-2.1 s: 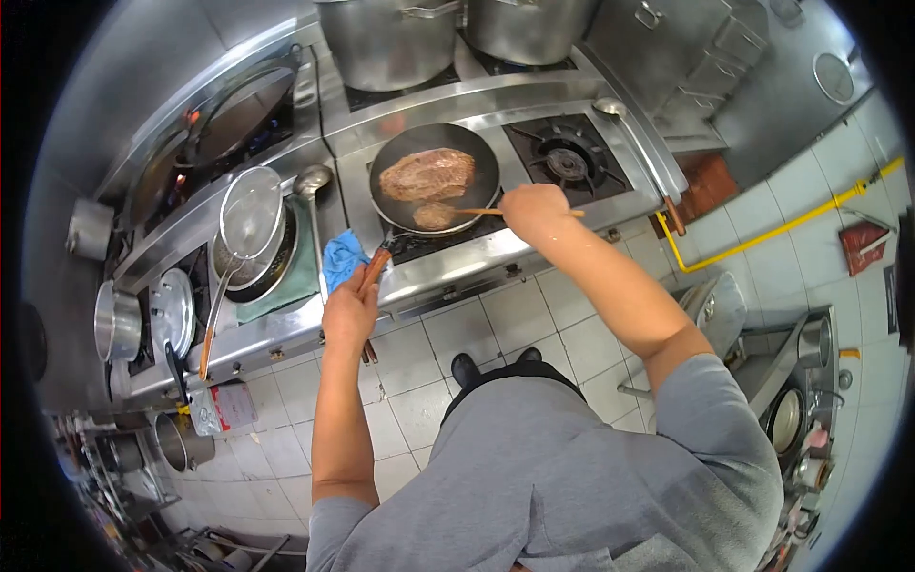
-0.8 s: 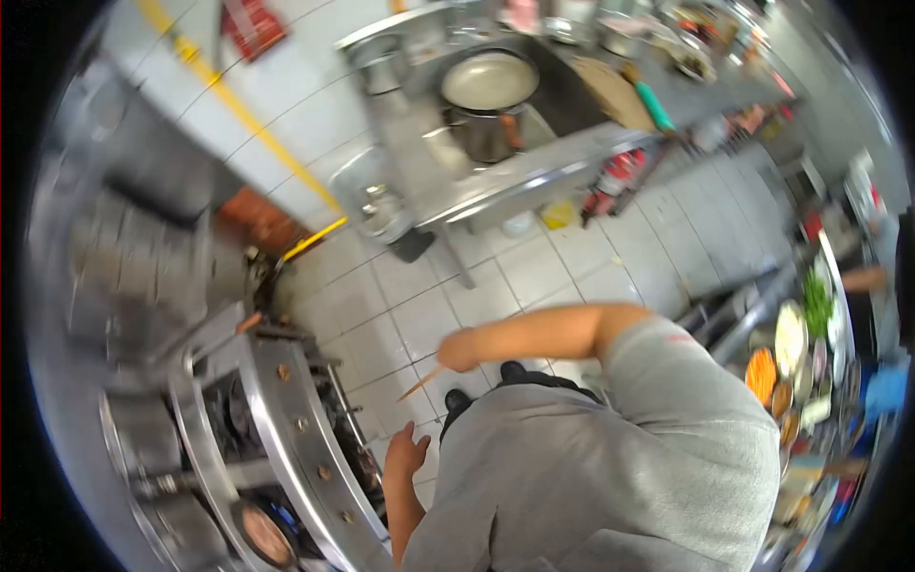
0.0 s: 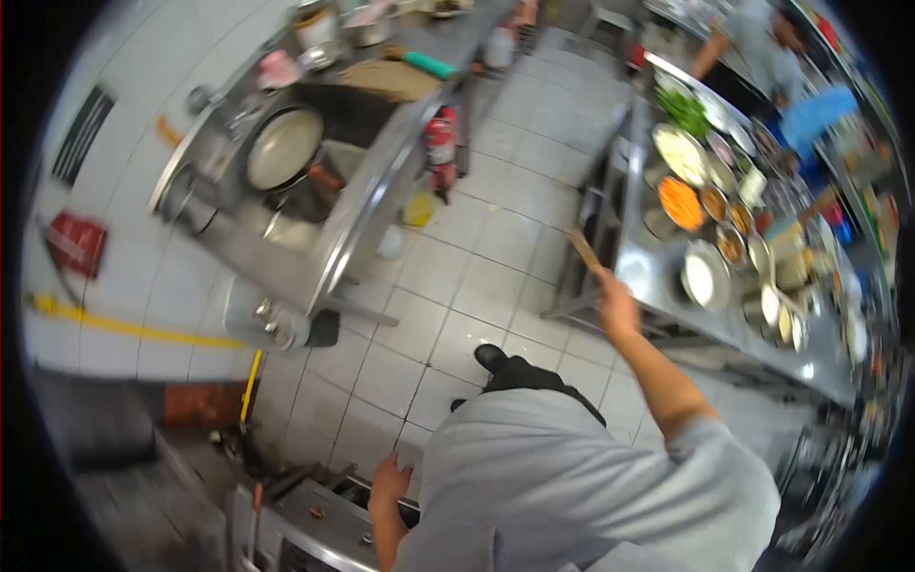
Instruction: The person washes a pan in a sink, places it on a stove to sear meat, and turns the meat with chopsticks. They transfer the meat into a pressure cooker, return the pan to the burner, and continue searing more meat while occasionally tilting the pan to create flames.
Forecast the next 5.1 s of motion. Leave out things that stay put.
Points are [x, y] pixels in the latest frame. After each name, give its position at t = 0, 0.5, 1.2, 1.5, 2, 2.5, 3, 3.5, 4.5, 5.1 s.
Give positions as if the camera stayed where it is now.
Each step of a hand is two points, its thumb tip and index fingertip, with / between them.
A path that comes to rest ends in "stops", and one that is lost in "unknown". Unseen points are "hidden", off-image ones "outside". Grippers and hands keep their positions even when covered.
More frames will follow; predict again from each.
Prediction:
long wooden chopsticks: [598, 267] [623, 331] [623, 331] [623, 331] [623, 331] [623, 331] hidden hidden hidden hidden
deep pan with pale interior and wooden handle: [284, 149] [284, 149] [284, 149] [284, 149] [284, 149] [284, 149] [285, 146] [289, 154] [269, 442] outside
left hand: [408, 463]/[393, 450] [387, 457]/[373, 447] [588, 549]/[602, 543] outside [514, 540]/[516, 550] [267, 453]/[271, 450] [268, 243]/[266, 238] [311, 138]/[315, 143] [382, 403]/[389, 398] outside
right hand: [601, 298]/[594, 278] [591, 300]/[590, 276] [453, 306]/[448, 303] [422, 402]/[413, 396] [454, 370]/[452, 357] [586, 372]/[592, 366] [312, 181]/[321, 158] [305, 152]/[317, 147] [419, 416]/[420, 401] outside

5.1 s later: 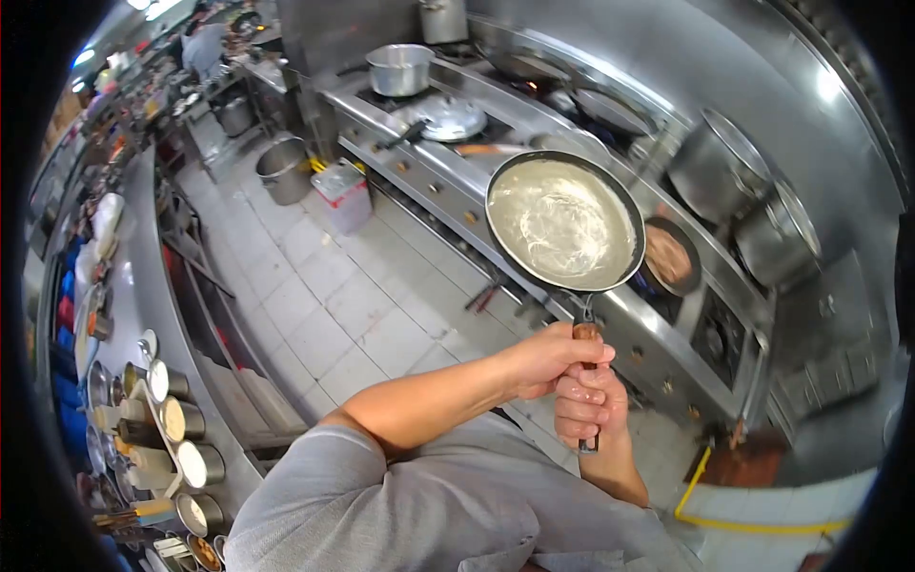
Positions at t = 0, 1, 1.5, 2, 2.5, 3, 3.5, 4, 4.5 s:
deep pan with pale interior and wooden handle: [565, 222] [406, 70] [429, 44] [445, 44] [443, 45] [437, 44] stops
left hand: [608, 353]/[598, 362] [399, 60]/[399, 66] [410, 32]/[408, 37] [401, 23]/[396, 27] [387, 23]/[382, 26] [378, 22]/[374, 26] stops
right hand: [588, 373]/[590, 379] [387, 63]/[394, 65] [400, 35]/[400, 35] [390, 26]/[391, 27] [378, 26]/[377, 26] [369, 27]/[368, 26] stops

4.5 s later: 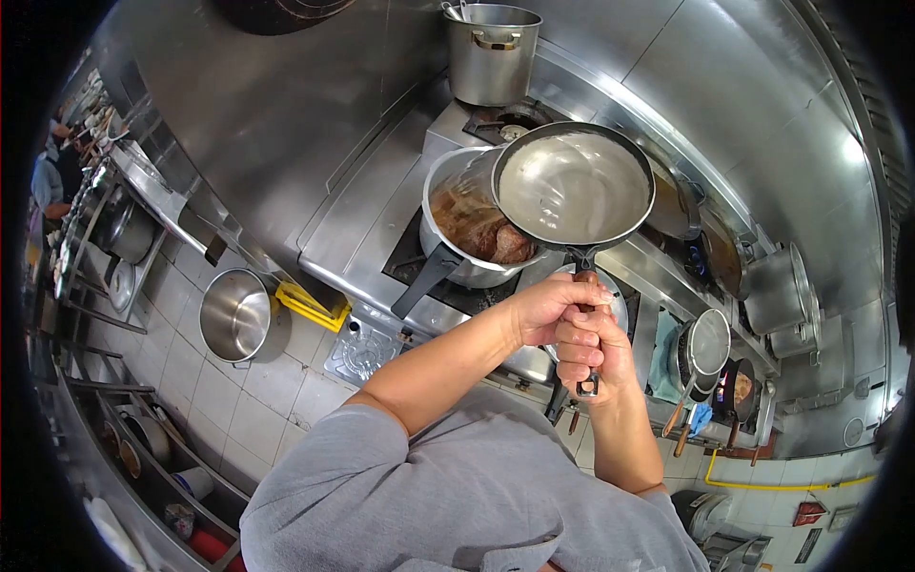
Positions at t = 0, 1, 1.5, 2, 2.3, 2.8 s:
deep pan with pale interior and wooden handle: [573, 186] [525, 168] [566, 144] [709, 299] [771, 428] [711, 555]
left hand: [607, 295]/[604, 302] [562, 294]/[561, 291] [556, 316]/[560, 308] [658, 429]/[659, 424] [700, 526]/[701, 521] [599, 495]/[596, 484]
right hand: [581, 312]/[586, 321] [539, 328]/[547, 330] [539, 344]/[547, 322] [621, 438]/[627, 434] [674, 525]/[676, 523] outside

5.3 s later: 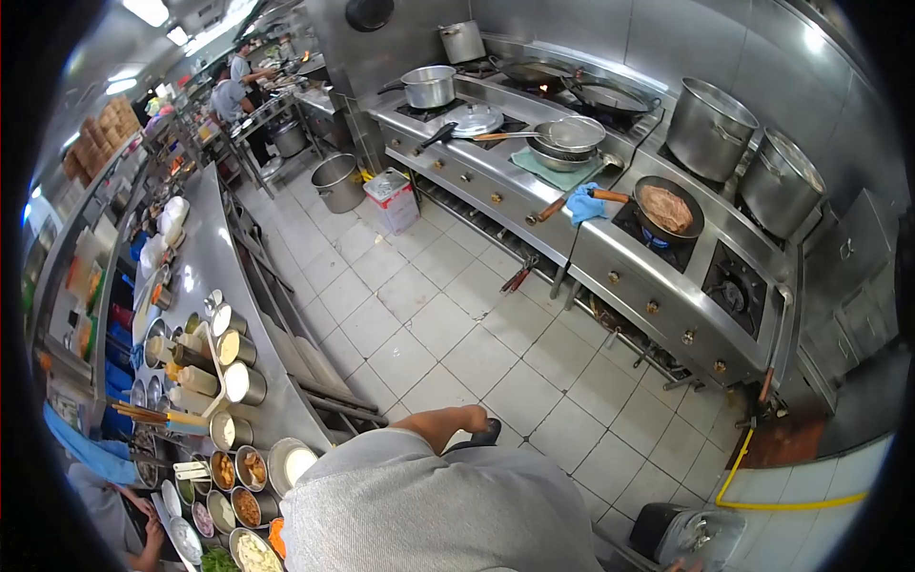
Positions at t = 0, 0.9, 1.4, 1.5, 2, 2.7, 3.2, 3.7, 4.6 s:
long wooden chopsticks: [343, 501] [343, 501] [343, 501] [343, 501] [343, 501] [343, 501] [343, 501] [343, 501] [341, 477]
left hand: [487, 432]/[479, 428] [488, 425]/[480, 421] [477, 440]/[466, 437] [457, 443]/[447, 440] [481, 421]/[474, 420] [463, 439]/[460, 438] [464, 426]/[468, 424] [452, 471]/[446, 470] [342, 480]/[340, 483]
right hand: [680, 567]/[701, 562] [696, 543]/[695, 546] [699, 543]/[698, 547] [699, 543]/[698, 547] [697, 543]/[696, 548] [698, 544]/[698, 547] [676, 543]/[683, 551] [591, 501]/[593, 503] [564, 473]/[571, 475]

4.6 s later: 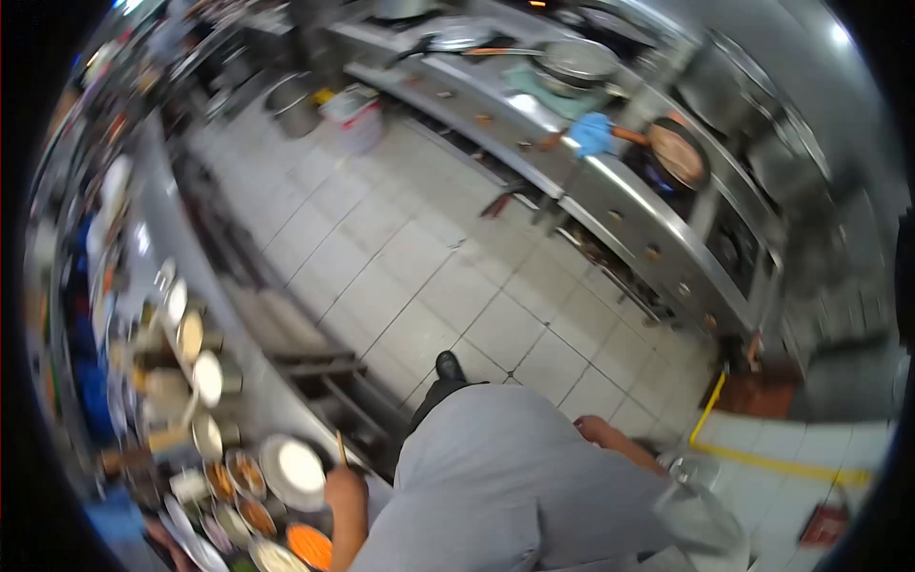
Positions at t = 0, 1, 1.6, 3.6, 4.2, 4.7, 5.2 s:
long wooden chopsticks: [343, 460] [589, 279] hidden [602, 327] [667, 386] [680, 379] [741, 216]
left hand: [353, 476]/[350, 478] [541, 267]/[543, 245] [437, 253]/[436, 249] [600, 328]/[598, 325] [684, 366]/[677, 370] [582, 267]/[577, 269] [448, 280]/[446, 283]
right hand: [569, 428]/[574, 428] [546, 269]/[546, 269] [585, 394]/[581, 405] [680, 519]/[680, 523] [686, 419]/[692, 418] [688, 391]/[691, 380] [745, 216]/[741, 211]

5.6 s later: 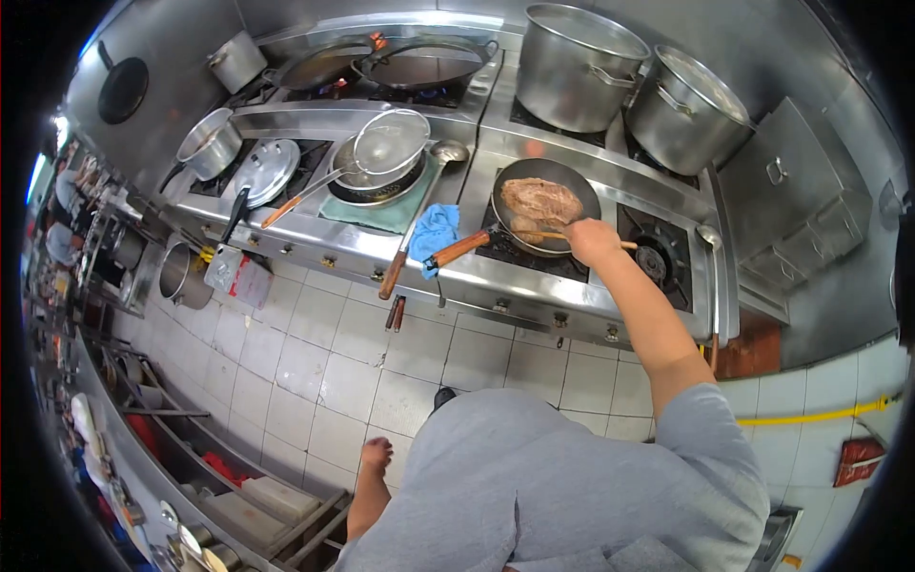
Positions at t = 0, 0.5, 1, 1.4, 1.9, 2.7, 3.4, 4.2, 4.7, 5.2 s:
long wooden chopsticks: [575, 239] [599, 246] [596, 226] [570, 209] [616, 222] [623, 245] [602, 238] [611, 222] [591, 238] [624, 235]
small piece of meat: [526, 229] [527, 230] [515, 220] [527, 227] [538, 230] [568, 236] [534, 232] [564, 233] [537, 226] [525, 225]
left hand: [386, 441]/[387, 440] [392, 471]/[394, 472] [399, 458]/[402, 457] [393, 468]/[397, 471] [402, 471]/[403, 470] [396, 464]/[397, 463] [393, 463]/[395, 462] [404, 484]/[402, 485] [403, 482]/[399, 485] [402, 479]/[400, 475]
right hand: [578, 239]/[576, 242] [604, 242]/[599, 244] [595, 223]/[589, 222] [566, 214]/[567, 215] [613, 224]/[613, 222] [619, 245]/[621, 247] [601, 237]/[601, 239] [600, 223]/[601, 224] [591, 237]/[589, 239] [616, 234]/[616, 235]

